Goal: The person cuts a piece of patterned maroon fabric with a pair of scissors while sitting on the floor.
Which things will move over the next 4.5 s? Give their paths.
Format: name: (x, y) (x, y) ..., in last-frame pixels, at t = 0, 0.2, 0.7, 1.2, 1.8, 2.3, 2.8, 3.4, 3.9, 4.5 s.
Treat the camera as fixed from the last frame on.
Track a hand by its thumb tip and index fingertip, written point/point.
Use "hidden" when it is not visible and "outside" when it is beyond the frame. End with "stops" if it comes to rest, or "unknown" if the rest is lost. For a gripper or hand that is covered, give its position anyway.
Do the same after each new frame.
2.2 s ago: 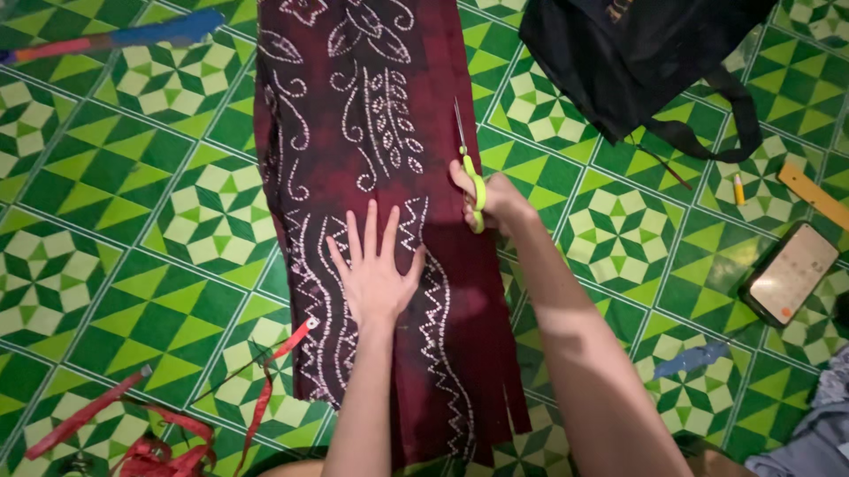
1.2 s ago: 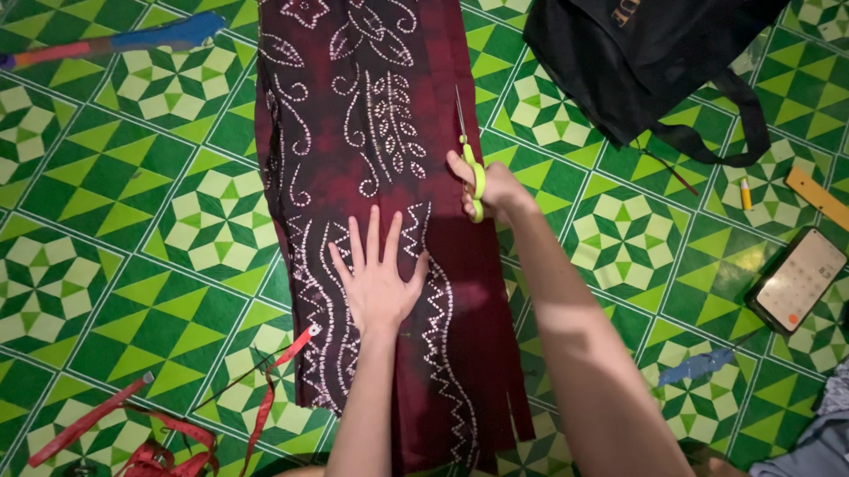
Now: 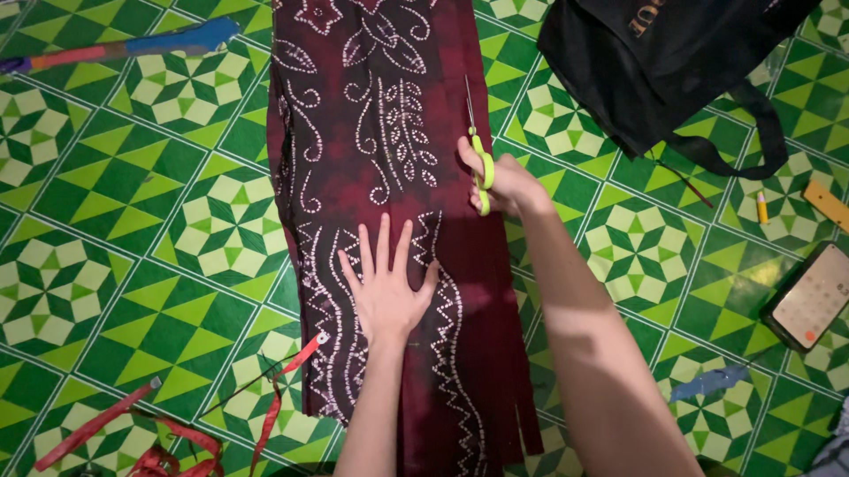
scissors with lime-green handles: (476, 144) (476, 144) (478, 144) (479, 146) (475, 121) (475, 123) (477, 110) (478, 106) (478, 91) (476, 76)
left hand: (434, 264)/(406, 219) (434, 264)/(405, 218) (434, 264)/(405, 218) (435, 264)/(405, 219) (433, 264)/(404, 217) (432, 262)/(404, 216) (430, 164)/(412, 136) (446, 153)/(427, 115) stops
right hand: (459, 142)/(477, 177) (460, 141)/(476, 177) (460, 145)/(480, 178) (461, 147)/(482, 184) (460, 114)/(476, 155) (456, 124)/(478, 158) (463, 106)/(480, 143) (461, 110)/(482, 142) (464, 86)/(482, 132) (460, 70)/(479, 114)

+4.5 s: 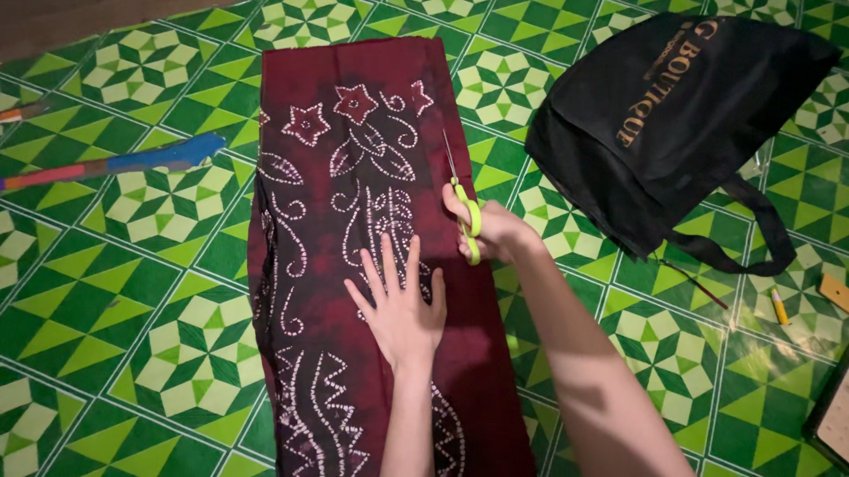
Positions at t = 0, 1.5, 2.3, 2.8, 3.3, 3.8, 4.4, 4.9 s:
scissors with lime-green handles: (459, 193) (454, 168) (452, 155) (451, 146) (450, 145) (450, 133) (446, 133) (448, 124)
right hand: (442, 190)/(464, 229) (438, 164)/(459, 203) (434, 149)/(456, 183) (434, 137)/(453, 180) (430, 141)/(454, 175) (433, 123)/(454, 166) (427, 125)/(450, 161) (426, 120)/(453, 154)

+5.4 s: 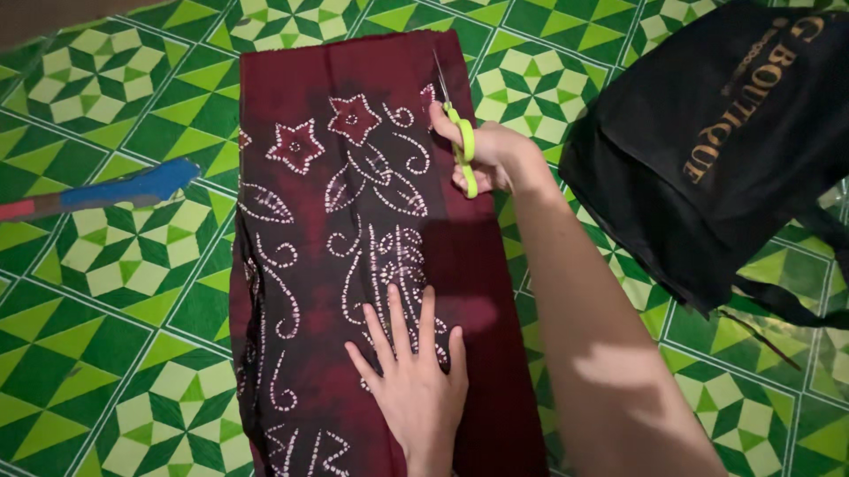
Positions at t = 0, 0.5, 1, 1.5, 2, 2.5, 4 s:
scissors with lime-green handles: (452, 118) (450, 115) (446, 97) (443, 80) (446, 82) (443, 79) outside
left hand: (454, 330)/(426, 291) (453, 335)/(425, 292) (454, 335)/(426, 291) (455, 334)/(427, 292) (454, 339)/(428, 297) (453, 341)/(427, 299) outside/(463, 442)
right hand: (431, 111)/(459, 154) (430, 109)/(456, 150) (427, 100)/(460, 141) (424, 76)/(451, 121) (428, 88)/(461, 133) (423, 83)/(458, 133) (674, 463)/(689, 462)

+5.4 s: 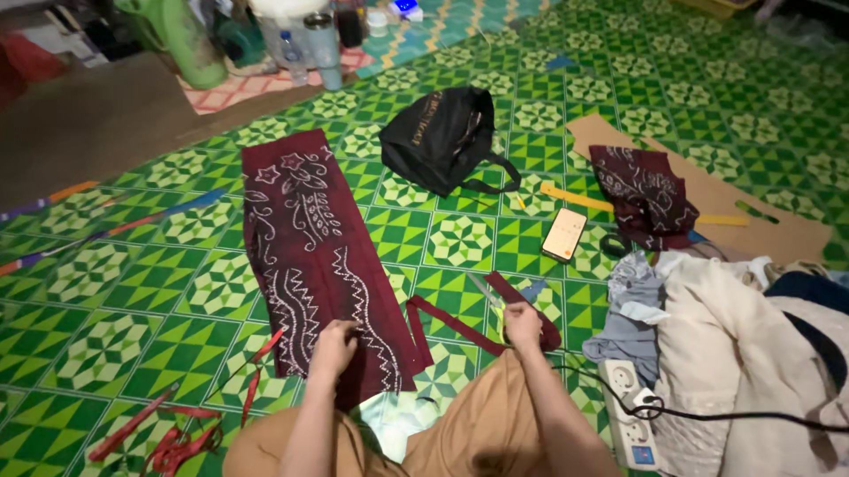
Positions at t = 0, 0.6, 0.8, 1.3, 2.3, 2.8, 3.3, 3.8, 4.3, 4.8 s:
scissors with lime-green handles: (496, 302) (499, 303) (503, 304) (503, 304) (503, 304) (487, 297) (503, 311) (408, 293) (367, 267) (355, 252)
narrow strip of maroon fabric: (480, 341) (480, 341) (480, 341) (480, 341) (465, 333) (512, 318) stops
left hand: (354, 340)/(358, 325) (371, 328)/(367, 299) (361, 316)/(357, 294) (341, 296)/(342, 284) (387, 338)/(375, 300) (382, 349)/(369, 307) (373, 334)/(362, 300) (373, 335)/(361, 305) (368, 315)/(365, 311) (363, 310)/(361, 310)
right hand: (504, 304)/(508, 300) (519, 310)/(520, 306) (587, 257)/(588, 254) (613, 264)/(620, 241) (456, 345)/(466, 328) (490, 305)/(492, 302) (513, 338)/(530, 327) (411, 316)/(418, 328) (371, 275)/(387, 301) (360, 266)/(373, 288)

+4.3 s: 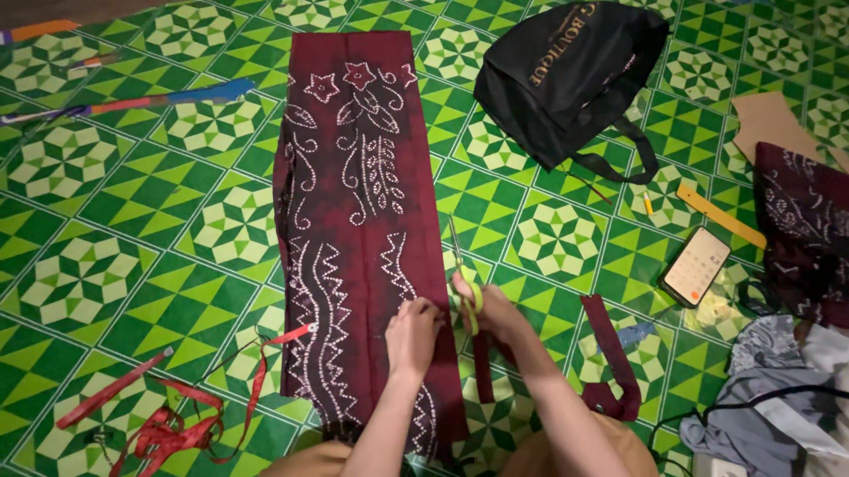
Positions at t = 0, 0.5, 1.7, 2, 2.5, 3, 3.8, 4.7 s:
scissors with lime-green handles: (463, 277) (450, 254) (437, 246) (437, 243) (438, 245) (438, 244) (437, 245) (437, 236)
right hand: (455, 276)/(466, 308) (444, 261)/(452, 289) (434, 250)/(451, 279) (436, 246)/(451, 276) (432, 253)/(445, 279) (429, 252)/(445, 277) (431, 251)/(443, 275) (425, 243)/(442, 272)

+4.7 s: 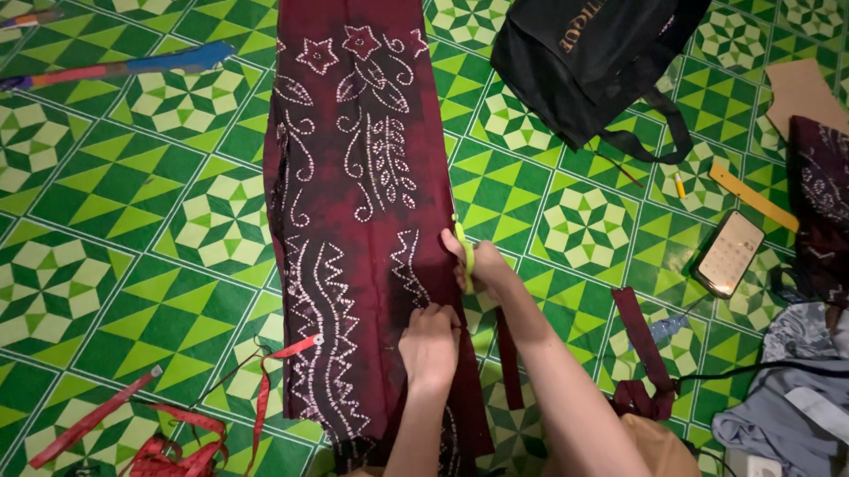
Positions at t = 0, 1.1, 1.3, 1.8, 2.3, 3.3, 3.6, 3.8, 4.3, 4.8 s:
scissors with lime-green handles: (458, 229) (458, 229) (458, 227) (457, 225) (454, 219) (454, 220) (454, 213) (454, 209) (454, 209) (452, 199)
right hand: (441, 233)/(458, 263) (440, 237)/(459, 263) (441, 231)/(461, 259) (440, 226)/(463, 255) (439, 221)/(462, 251) (436, 226)/(456, 251) (437, 216)/(454, 247) (438, 210)/(458, 241) (436, 212)/(456, 243) (435, 202)/(451, 230)

